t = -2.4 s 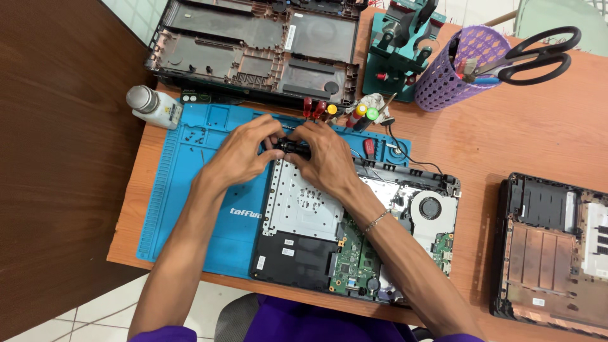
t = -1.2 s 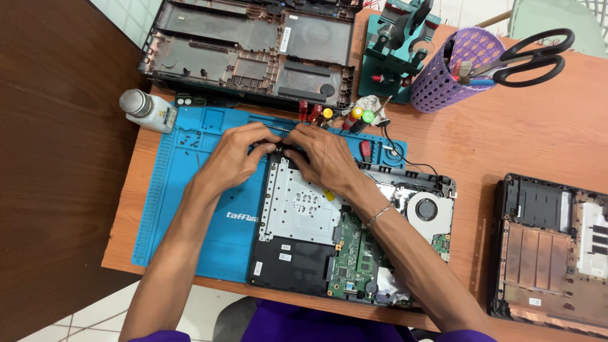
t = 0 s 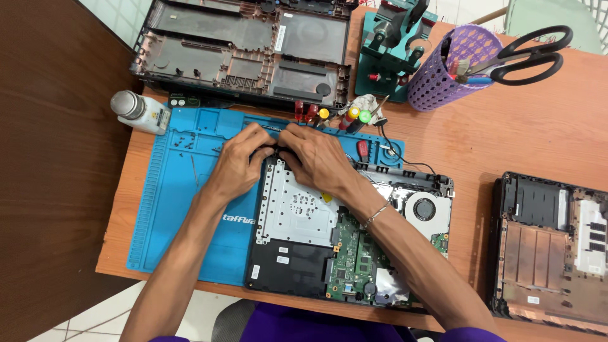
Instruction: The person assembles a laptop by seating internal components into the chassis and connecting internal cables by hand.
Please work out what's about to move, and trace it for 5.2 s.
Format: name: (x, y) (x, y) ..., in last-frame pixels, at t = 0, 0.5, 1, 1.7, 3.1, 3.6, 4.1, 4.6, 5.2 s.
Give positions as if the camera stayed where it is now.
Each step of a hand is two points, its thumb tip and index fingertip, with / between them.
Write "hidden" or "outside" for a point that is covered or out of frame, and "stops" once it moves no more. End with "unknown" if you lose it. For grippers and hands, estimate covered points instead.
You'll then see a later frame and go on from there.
left hand: (271, 149)/(271, 142) (274, 163)/(272, 142) (278, 162)/(272, 145) (272, 160)/(269, 148) (278, 147)/(267, 170) (283, 160)/(280, 176) (285, 156)/(279, 172) (285, 159)/(277, 178) (285, 158)/(278, 181)
right hand: (284, 156)/(286, 145) (284, 154)/(286, 144) (285, 155)/(287, 148) (287, 157)/(287, 151) (292, 187)/(307, 157) (293, 187)/(301, 169) (291, 183)/(298, 170) stops

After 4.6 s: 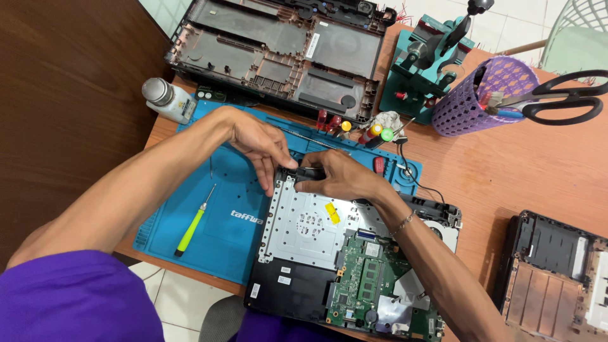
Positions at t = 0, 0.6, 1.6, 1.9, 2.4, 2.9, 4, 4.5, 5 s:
left hand: (295, 165)/(284, 182) (295, 165)/(284, 185) (296, 166)/(288, 182) (295, 157)/(286, 192) (281, 158)/(280, 191) (276, 162)/(281, 172) (290, 159)/(269, 181) (290, 161)/(286, 181) (282, 159)/(279, 183)
right hand: (297, 190)/(308, 181) (297, 189)/(307, 180) (297, 189)/(306, 175) (298, 187)/(306, 178) (298, 189)/(309, 182) (299, 190)/(308, 182) (294, 187)/(310, 183) (294, 188)/(311, 183) (293, 164)/(307, 182)

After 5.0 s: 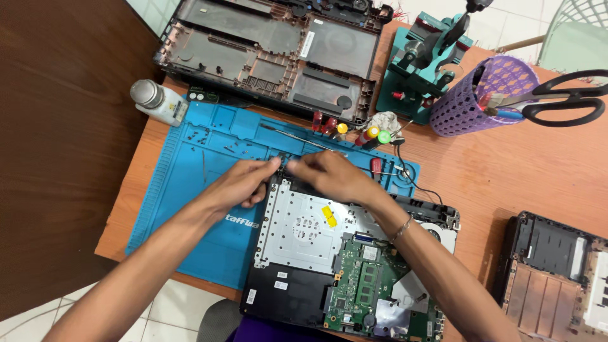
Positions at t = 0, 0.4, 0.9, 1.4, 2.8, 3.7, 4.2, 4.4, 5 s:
left hand: (277, 160)/(275, 184) (281, 185)/(279, 165) (284, 183)/(276, 174) (285, 182)/(275, 172) (286, 167)/(294, 181) (291, 173)/(288, 184) (281, 170)/(280, 174) (289, 173)/(283, 170) (282, 170)/(276, 172)
right hand: (289, 166)/(303, 183) (283, 194)/(289, 170) (287, 188)/(290, 173) (286, 187)/(292, 173) stops

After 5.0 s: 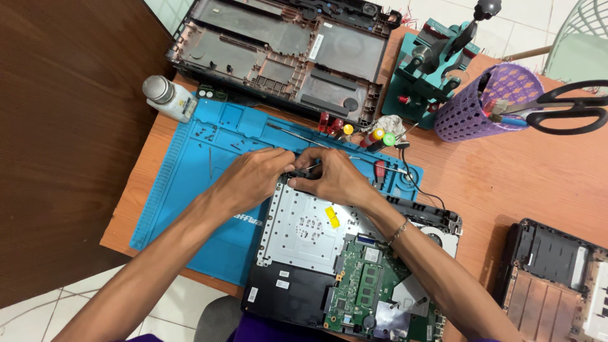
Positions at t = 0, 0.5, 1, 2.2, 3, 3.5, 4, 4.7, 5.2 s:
open laptop chassis with green motherboard: (351, 258) (352, 260) (350, 260) (351, 262) (361, 270) (357, 275) (369, 271) (362, 274) (363, 275)
left hand: (287, 167)/(281, 169) (295, 176)/(280, 172) (290, 171)/(282, 171) (274, 176)/(278, 172) (289, 182)/(286, 181) (287, 189)/(293, 182) (284, 194)/(291, 183) (281, 199)/(282, 193) (282, 202)/(285, 225)
right hand: (291, 184)/(299, 171) (292, 195)/(299, 174) (293, 196)/(304, 181) (291, 193)/(299, 180) (295, 198)/(306, 182) (297, 203)/(302, 181) (302, 170)/(301, 181) (292, 174)/(297, 184) (291, 181)/(294, 189)

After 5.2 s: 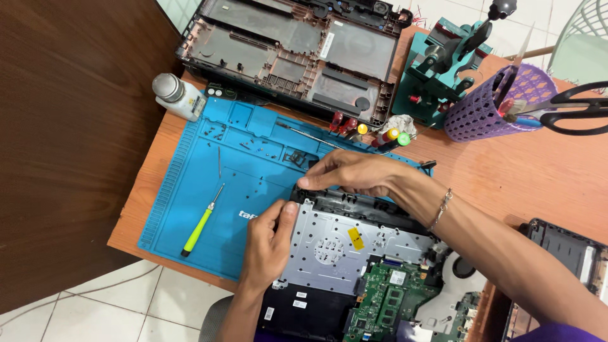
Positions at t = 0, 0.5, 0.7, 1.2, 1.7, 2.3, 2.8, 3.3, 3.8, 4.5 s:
open laptop chassis with green motherboard: (375, 281) (374, 282) (375, 280) (375, 277) (372, 274) (372, 274) (368, 273) (366, 274) (363, 278) (359, 266)
left hand: (291, 205)/(294, 228) (292, 205)/(297, 226) (293, 204)/(297, 226) (295, 202)/(295, 223) (296, 198)/(293, 222) (297, 199)/(296, 221) (292, 197)/(291, 220) (289, 196)/(278, 221) (282, 222)/(274, 215) (273, 338)/(264, 294)
right hand: (302, 183)/(302, 191) (299, 185)/(304, 199) (301, 184)/(301, 199) (310, 195)/(305, 181) (309, 187)/(307, 173) (310, 184)/(308, 174) (330, 196)/(321, 166) (393, 258)/(405, 222) (429, 331)/(462, 305) (436, 341)/(460, 330)

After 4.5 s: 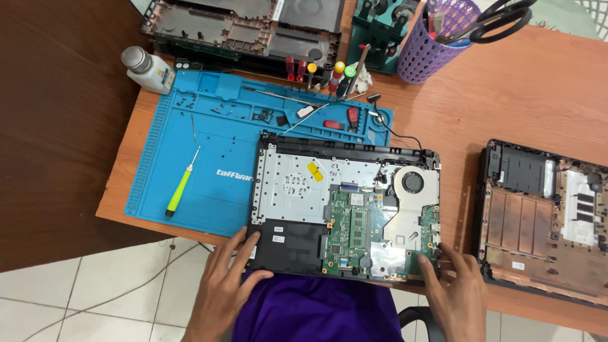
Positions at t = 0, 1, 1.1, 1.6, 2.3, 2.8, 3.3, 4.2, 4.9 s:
left hand: (270, 275)/(255, 233) (263, 266)/(251, 245) (263, 264)/(249, 243) (263, 266)/(246, 249) (269, 275)/(249, 243) (261, 135)/(265, 119) (261, 139)/(266, 123) (272, 124)/(266, 126) (272, 124)/(271, 123)
right hand: (422, 258)/(444, 247) (468, 267)/(465, 252) (471, 268)/(468, 253) (464, 272)/(466, 251) (317, 272)/(294, 241) (313, 264)/(292, 237) stops

